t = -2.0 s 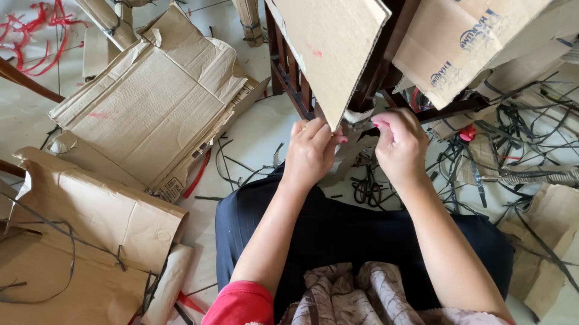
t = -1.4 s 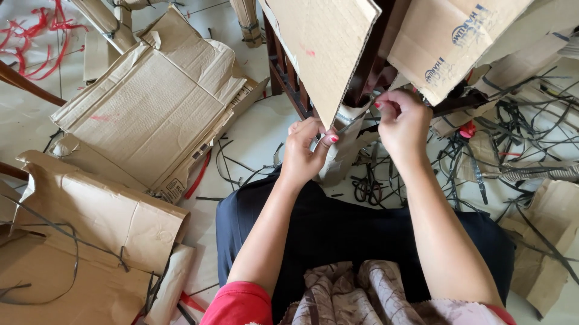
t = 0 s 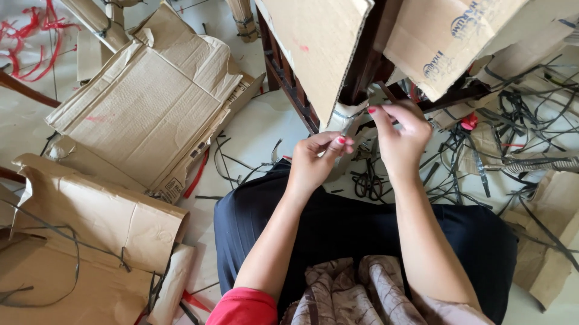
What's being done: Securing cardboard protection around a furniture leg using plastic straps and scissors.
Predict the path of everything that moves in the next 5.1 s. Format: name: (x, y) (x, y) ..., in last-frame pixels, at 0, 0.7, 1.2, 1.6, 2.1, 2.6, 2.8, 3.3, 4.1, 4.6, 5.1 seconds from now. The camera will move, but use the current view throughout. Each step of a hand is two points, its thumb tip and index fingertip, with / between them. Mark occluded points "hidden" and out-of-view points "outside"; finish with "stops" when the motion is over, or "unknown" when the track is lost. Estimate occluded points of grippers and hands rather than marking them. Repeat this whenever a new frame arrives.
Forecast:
black-handled scissors: (368, 177) (368, 177) (368, 177) (369, 176) (380, 166) (364, 177) (366, 177) (400, 183) (382, 165) (372, 153) (376, 156)
short black plastic strap: (351, 117) (350, 119) (348, 120) (349, 120) (350, 121) (348, 122) (349, 121) (351, 121) (345, 130) (343, 133) (342, 134)
left hand: (346, 137)/(353, 142) (353, 125)/(361, 127) (348, 130)/(358, 133) (347, 129)/(359, 133) (350, 129)/(360, 134) (349, 132)/(358, 134) (349, 133)/(359, 134) (349, 133)/(360, 137) (342, 137)/(351, 153) (340, 135)/(340, 155) (339, 135)/(334, 156)
right hand: (370, 105)/(373, 109) (396, 160)/(393, 161) (379, 186)/(379, 187) (381, 185)/(383, 183) (382, 169)/(387, 165) (369, 192)/(377, 185) (370, 190)/(381, 186) (398, 202)/(426, 196) (412, 198)/(387, 189) (407, 171)/(396, 181) (404, 181)/(396, 186)

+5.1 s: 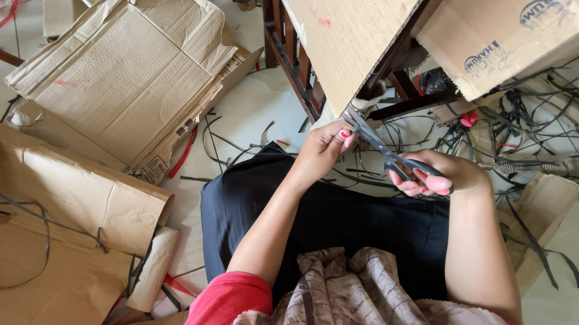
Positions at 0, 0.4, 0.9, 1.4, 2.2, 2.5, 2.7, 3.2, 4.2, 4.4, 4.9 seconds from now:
black-handled scissors: (391, 155) (393, 157) (391, 195) (356, 186) (361, 192) (371, 188) (377, 189) stops
short black plastic strap: (354, 127) (353, 130) (362, 109) stops
long black plastic strap: hidden hidden hidden hidden hidden hidden hidden hidden (342, 171) (346, 169) (337, 153)
left hand: (350, 128)/(342, 150) (350, 129)/(342, 152) (332, 129)/(333, 123) (369, 124)/(357, 121) (344, 116)/(338, 93) (315, 145)/(318, 122) (314, 158)/(314, 134) (332, 213)/(335, 209) (339, 193)/(340, 188) (351, 175)/(344, 165) (309, 144)/(314, 141)
right hand: (412, 181)/(400, 185) (433, 175)/(403, 184) (391, 209)/(387, 208) (358, 197)/(358, 186) (353, 197)/(354, 188) (362, 185)/(363, 180) (369, 159)/(365, 158) (381, 150)/(383, 148) (343, 174)/(347, 174) (355, 169)/(353, 174) (386, 167)/(385, 167)

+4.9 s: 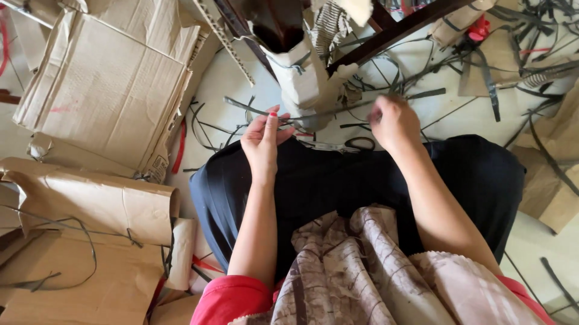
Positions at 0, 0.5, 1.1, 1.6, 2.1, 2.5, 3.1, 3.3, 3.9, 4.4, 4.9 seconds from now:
black-handled scissors: (344, 145) (334, 148) (333, 181) (346, 156) (348, 157) (369, 159) (336, 162) (308, 160) stops
long black plastic strap: (312, 116) (291, 116) (277, 118) (279, 124) (280, 127) (282, 143) (307, 140) (320, 145) (327, 132) (333, 143) (339, 143)
left hand: (271, 114)/(277, 109) (268, 120)/(271, 114) (240, 122)/(253, 115) (234, 123)/(249, 125) (227, 124)/(244, 134) (223, 124)/(238, 133) (301, 124)/(299, 124) (323, 135)/(317, 121) (324, 131)/(326, 123) (327, 132)/(332, 131) (332, 137)/(332, 131)
right hand: (375, 116)/(375, 116) (353, 144)/(356, 148) (373, 206)/(348, 214) (401, 160)/(355, 180) (401, 162)/(364, 175) (418, 164)/(385, 179) (350, 162)/(355, 160) (352, 159)/(351, 155) (334, 135)/(336, 132) (334, 139)/(334, 131) (342, 135)/(342, 135)

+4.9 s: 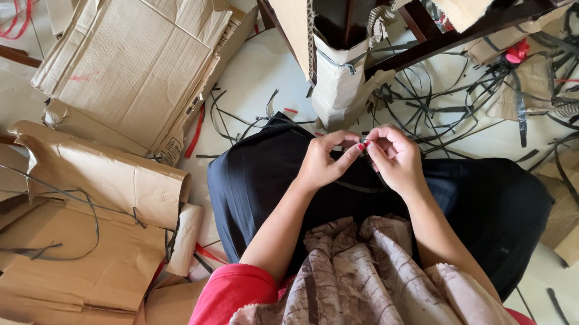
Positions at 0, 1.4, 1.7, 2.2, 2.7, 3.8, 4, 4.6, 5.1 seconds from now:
long black plastic strap: (366, 152) (370, 152) (370, 154) (374, 161) (365, 149) (357, 140) (364, 144) (362, 105) (357, 106)
left hand: (362, 145)/(362, 139) (351, 133)/(353, 134) (353, 133)/(354, 134) (359, 140)/(358, 123) (319, 125)/(322, 111) (314, 133)/(323, 134) (356, 149)/(354, 160) (323, 102)/(317, 93) (324, 95)/(318, 70)
right hand: (369, 144)/(369, 144) (391, 139)/(392, 138) (381, 137)/(378, 136) (369, 144)/(370, 144) (424, 119)/(419, 120) (358, 147)/(357, 137) (362, 145)/(357, 142) (368, 89)/(370, 90) (375, 61)/(366, 57)

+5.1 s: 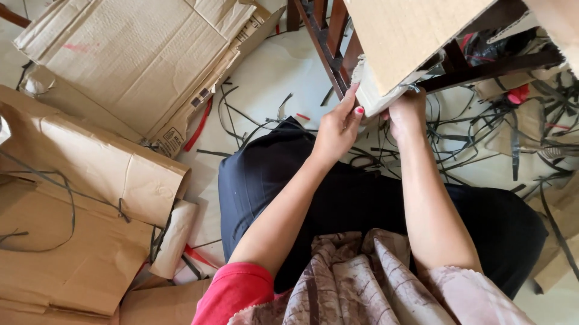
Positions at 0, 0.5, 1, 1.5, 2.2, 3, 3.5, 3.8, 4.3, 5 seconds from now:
long black plastic strap: (379, 125) (346, 88) (347, 98) (343, 96) (342, 100) (355, 125) (363, 122) (355, 115) stops
left hand: (358, 110)/(356, 85) (360, 105)/(344, 81) (356, 99)/(348, 97) (357, 101)/(338, 78) (354, 102)/(344, 94) (347, 130)/(341, 134) (366, 135)/(361, 136) (360, 125)/(361, 130) (350, 114)/(354, 124) (357, 121)/(364, 128)
right hand: (404, 84)/(396, 79) (414, 77)/(409, 73) (390, 83)/(385, 84) (384, 83)/(376, 86) (398, 67)/(382, 77) (380, 118)/(377, 110) (385, 113)/(383, 109) (400, 90)/(394, 87) (404, 59)/(394, 58) (393, 69)/(382, 69)

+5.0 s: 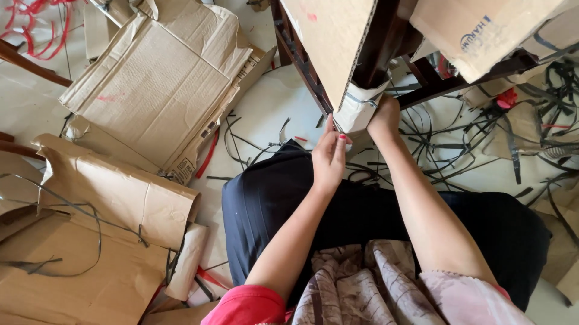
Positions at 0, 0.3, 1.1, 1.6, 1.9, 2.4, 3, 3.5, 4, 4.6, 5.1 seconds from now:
long black plastic strap: (338, 129) (339, 125) (337, 118) (338, 122) (338, 126) (340, 134) (342, 131) (347, 137) (334, 148) (330, 141) (334, 126)
left hand: (342, 135)/(350, 142) (333, 125)/(342, 134) (333, 120)/(341, 134) (337, 120)/(347, 130) (328, 116)/(338, 127) (326, 122)/(323, 137) (331, 147)/(329, 155) (337, 137)/(346, 137) (338, 137)/(330, 120) (338, 151)/(333, 111) (334, 136)/(324, 104)
right hand: (372, 87)/(362, 88) (388, 109)/(378, 110) (367, 135)/(359, 115) (361, 132)/(356, 104) (372, 119)/(370, 122) (364, 138)/(362, 145) (349, 140)/(352, 144) (343, 157)/(350, 144) (345, 144)/(341, 148) (340, 132)/(340, 139) (342, 133)/(340, 132)

